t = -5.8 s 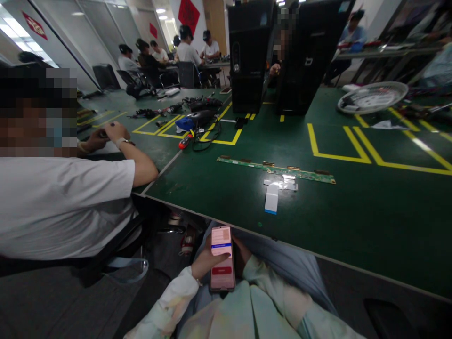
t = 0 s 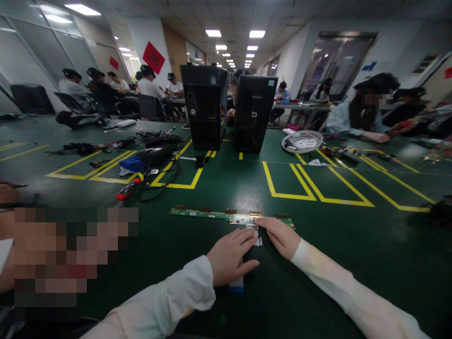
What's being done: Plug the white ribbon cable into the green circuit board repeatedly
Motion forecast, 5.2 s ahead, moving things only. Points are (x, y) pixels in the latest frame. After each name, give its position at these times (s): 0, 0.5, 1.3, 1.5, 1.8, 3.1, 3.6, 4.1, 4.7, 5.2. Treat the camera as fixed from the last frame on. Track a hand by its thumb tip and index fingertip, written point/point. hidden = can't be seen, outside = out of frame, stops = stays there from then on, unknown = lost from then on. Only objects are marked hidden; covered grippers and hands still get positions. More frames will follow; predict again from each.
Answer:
long green circuit board: (232, 218) (233, 220) (233, 220) (238, 221) (245, 222) (414, 230) (427, 236) outside stops
white ribbon cable: (238, 258) (236, 261) (238, 262) (238, 262) (246, 264) (373, 220) (375, 218) (323, 239) (221, 283) (205, 285)
left hand: (259, 265)/(261, 240) (242, 232)/(249, 230) (229, 231)/(233, 234) (230, 233)/(234, 236) (231, 234)/(233, 237) (231, 237)/(236, 238) (231, 236)/(236, 237) (230, 234)/(235, 235) (220, 219)/(223, 222) (217, 216)/(220, 217)
right hand: (269, 231)/(254, 223) (261, 249)/(248, 233) (262, 253)/(251, 234) (267, 258)/(255, 235) (275, 261)/(263, 238) (396, 239)/(401, 235) (397, 234)/(403, 232) unknown

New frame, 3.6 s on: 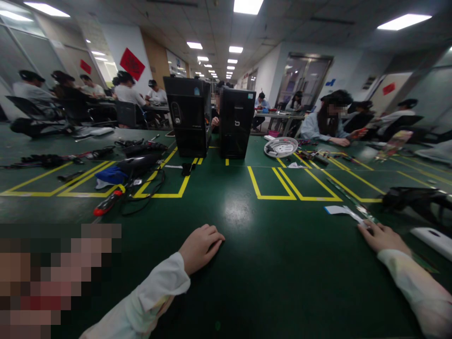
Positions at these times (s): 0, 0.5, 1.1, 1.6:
long green circuit board: (374, 221) (391, 230) stops
white ribbon cable: (343, 211) (304, 235) (213, 289) (198, 294)
left hand: (221, 241)/(226, 242) (220, 240)/(225, 240) (210, 225)/(213, 229) (206, 223)/(209, 224)

